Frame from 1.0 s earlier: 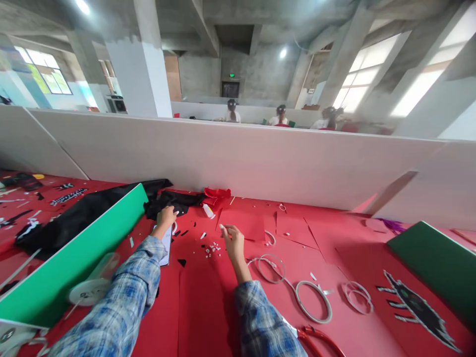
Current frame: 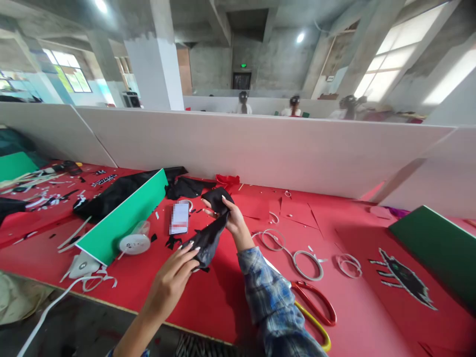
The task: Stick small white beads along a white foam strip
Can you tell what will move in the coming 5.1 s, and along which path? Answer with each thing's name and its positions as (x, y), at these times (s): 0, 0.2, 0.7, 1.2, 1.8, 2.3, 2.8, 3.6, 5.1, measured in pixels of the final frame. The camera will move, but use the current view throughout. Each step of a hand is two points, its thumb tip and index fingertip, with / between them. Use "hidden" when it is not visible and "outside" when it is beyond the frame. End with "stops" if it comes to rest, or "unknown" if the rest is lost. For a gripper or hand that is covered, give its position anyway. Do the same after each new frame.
long black fabric strip: (212, 228) (213, 233) (220, 229) (228, 233) (246, 255) (222, 236) (241, 231) (200, 238) (199, 244)
left hand: (190, 266)/(203, 265) (176, 280)/(189, 277) (175, 286)/(183, 275) (172, 296)/(174, 308) (194, 283)/(198, 275) (208, 215)/(201, 228) (230, 191)/(223, 201) (204, 199)/(199, 203) (191, 215)/(190, 214)

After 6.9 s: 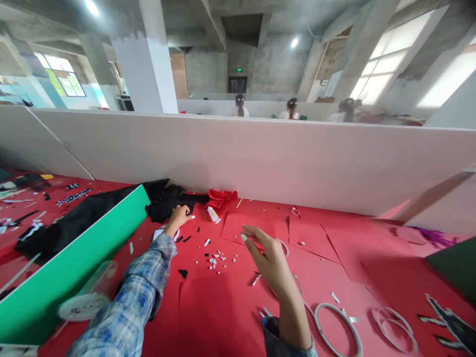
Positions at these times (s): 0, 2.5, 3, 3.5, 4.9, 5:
small jagged black fabric scrap: hidden (161, 188) (228, 222) (211, 269) (233, 341) (234, 334)
left hand: (191, 209)/(189, 206) (163, 173)/(158, 169) (198, 231)/(211, 225) (173, 304)/(189, 304) (228, 332)/(228, 332) (225, 328)/(229, 326)
right hand: (246, 237)/(241, 227) (252, 235)/(246, 232) (244, 229)/(219, 221) (231, 237)/(210, 224) (238, 294)/(217, 226) (240, 286)/(220, 225)

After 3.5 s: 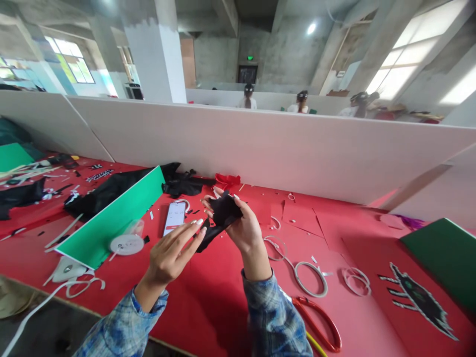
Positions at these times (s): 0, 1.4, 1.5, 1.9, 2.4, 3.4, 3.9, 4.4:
small jagged black fabric scrap: (219, 216) (233, 246) (234, 244) (243, 238) (243, 269) (240, 227) (236, 241) (239, 239)
left hand: (193, 237)/(204, 234) (230, 242)/(230, 242) (228, 241)/(230, 240) (222, 237)/(221, 237) (215, 213)/(219, 225) (234, 207)/(242, 193) (233, 206)/(239, 198) (231, 206)/(234, 207)
right hand: (234, 196)/(219, 188) (238, 217)/(225, 185) (239, 215)/(227, 185) (246, 209)/(238, 181) (226, 214)/(218, 217) (243, 197)/(239, 211) (242, 200)/(237, 212) (235, 197)/(236, 210)

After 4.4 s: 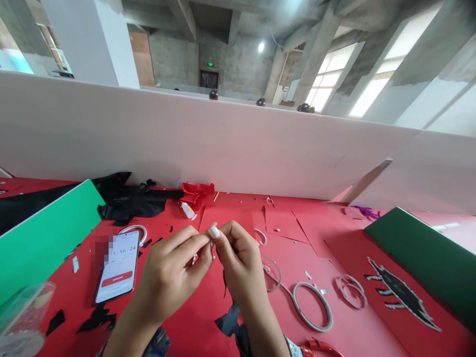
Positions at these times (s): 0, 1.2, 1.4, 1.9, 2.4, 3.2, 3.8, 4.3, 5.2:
small jagged black fabric scrap: (230, 315) (221, 316) (220, 317) (228, 295) (221, 321) (209, 299) (217, 306) (217, 306) hidden
left hand: (208, 244)/(214, 245) (216, 237)/(235, 228) (213, 234)/(233, 229) (200, 225)/(229, 227) (208, 228)/(217, 216) (213, 227)/(234, 228) (201, 223)/(226, 225) (217, 234)/(234, 237) (208, 229)/(226, 244)
right hand: (214, 227)/(217, 248) (221, 235)/(214, 251) (222, 235)/(208, 250) (231, 228)/(221, 248) (220, 233)/(214, 255) (220, 236)/(209, 245) (222, 230)/(213, 249) (223, 234)/(217, 254) (217, 233)/(209, 247)

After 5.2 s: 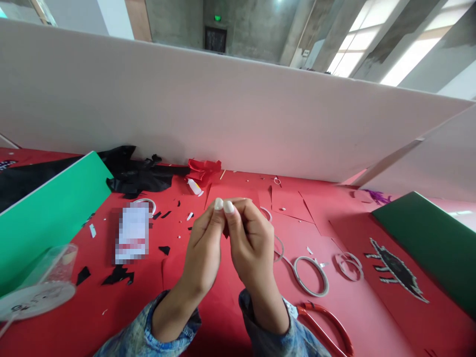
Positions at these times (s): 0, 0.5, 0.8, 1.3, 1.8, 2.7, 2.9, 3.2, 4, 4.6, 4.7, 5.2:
left hand: (220, 202)/(237, 218) (231, 206)/(250, 206) (228, 207)/(246, 206) (225, 201)/(231, 226) (224, 204)/(246, 212) (225, 201)/(237, 216) (220, 200)/(231, 225) (228, 209)/(247, 218) (225, 203)/(242, 212) (217, 199)/(234, 207) (215, 197)/(233, 206) (237, 211)/(242, 212)
right hand: (229, 207)/(220, 220) (236, 208)/(226, 220) (236, 209)/(223, 216) (232, 206)/(218, 214) (233, 210)/(222, 225) (233, 209)/(221, 216) (225, 210)/(219, 225) (233, 210)/(219, 216) (233, 211)/(219, 210) (229, 206)/(213, 213) (232, 204)/(212, 210) (240, 209)/(230, 225)

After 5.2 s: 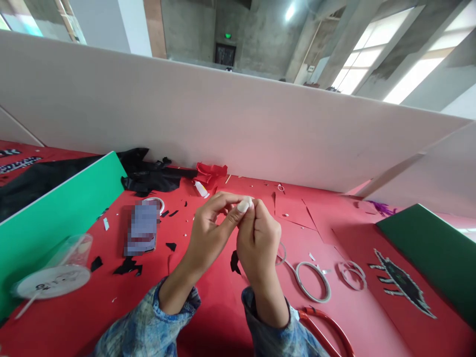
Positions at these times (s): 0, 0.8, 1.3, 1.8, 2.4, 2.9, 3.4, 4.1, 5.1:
small jagged black fabric scrap: (235, 261) (251, 259) (252, 266) (269, 283) (270, 283) (268, 285) (266, 312) outside (257, 216)
left hand: (246, 204)/(250, 207) (205, 194)/(205, 209) (211, 226)/(210, 221) (204, 221)/(203, 215) (204, 221)/(204, 214) (206, 220)/(205, 214) (201, 334)/(203, 294) (197, 325)/(191, 309) (108, 339)/(116, 320)
right hand: (248, 203)/(238, 217) (265, 195)/(255, 211) (262, 194)/(254, 211) (269, 202)/(260, 223) (275, 204)/(265, 226) (271, 204)/(262, 224) (261, 228)/(267, 264) (229, 338)/outside (251, 174)/(254, 167)

